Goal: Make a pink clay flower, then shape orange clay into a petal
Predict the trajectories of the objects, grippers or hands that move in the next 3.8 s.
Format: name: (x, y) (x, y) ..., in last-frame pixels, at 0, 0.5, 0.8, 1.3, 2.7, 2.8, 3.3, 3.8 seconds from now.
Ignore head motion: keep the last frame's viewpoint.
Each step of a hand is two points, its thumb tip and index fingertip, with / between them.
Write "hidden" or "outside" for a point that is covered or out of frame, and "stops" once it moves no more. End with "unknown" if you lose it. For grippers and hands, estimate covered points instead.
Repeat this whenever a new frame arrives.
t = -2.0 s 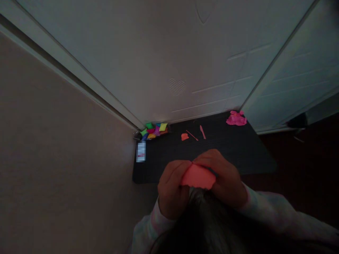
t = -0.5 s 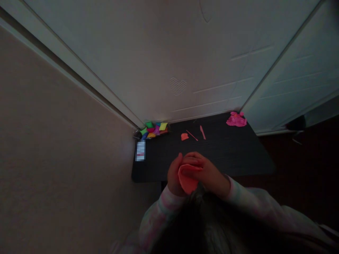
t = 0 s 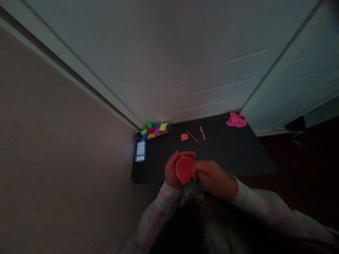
flat orange clay disc: (185, 170) (192, 177) (185, 171) (180, 157) (201, 161) (204, 161) (202, 161) (204, 150)
left hand: (178, 152)/(190, 154) (193, 160)/(207, 163) (181, 154)/(191, 159) (171, 151)/(179, 148) (198, 170)/(199, 169) (197, 169)/(201, 165) (199, 173)/(199, 171) (189, 161)/(184, 154)
right hand: (198, 172)/(195, 182) (190, 177)/(188, 186) (196, 172)/(191, 180) (190, 166)/(186, 163) (214, 157)/(207, 155) (213, 155)/(206, 153) (212, 153)/(202, 150) (210, 153)/(205, 152)

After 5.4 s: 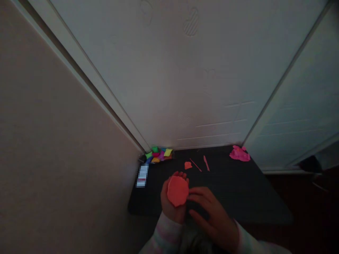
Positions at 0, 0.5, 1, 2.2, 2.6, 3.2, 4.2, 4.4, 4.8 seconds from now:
flat orange clay disc: (177, 190) (186, 191) (192, 197) (198, 206) (198, 205) (195, 204) (191, 204) stops
left hand: (173, 179)/(177, 176) (179, 177)/(184, 176) (200, 210)/(185, 180) (206, 221)/(200, 191) (209, 221)/(205, 195) (203, 210)/(201, 193) (200, 213)/(199, 193) (201, 218)/(196, 192) (203, 213)/(195, 192)
right hand: (194, 216)/(187, 201) (194, 211)/(187, 208) (195, 200)/(193, 182) (195, 200)/(194, 189) (194, 200)/(193, 189) unknown

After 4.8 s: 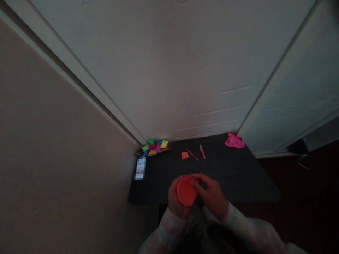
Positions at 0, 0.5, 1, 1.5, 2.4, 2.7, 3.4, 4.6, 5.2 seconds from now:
flat orange clay disc: (187, 191) (186, 189) (192, 179) (191, 179) (187, 182) (189, 182) (190, 180) (194, 181) (193, 182)
left hand: (199, 200)/(191, 181) (197, 197)/(189, 176) (182, 177)/(183, 167) (181, 182)/(184, 175) (182, 183)/(183, 190) (184, 182)/(186, 189) (186, 179)/(188, 196) (191, 181)/(191, 178) (191, 181)/(191, 181)
right hand: (190, 183)/(187, 178) (192, 181)/(191, 179) (200, 177)/(199, 181) (198, 180)/(198, 185) (193, 180)/(196, 190) stops

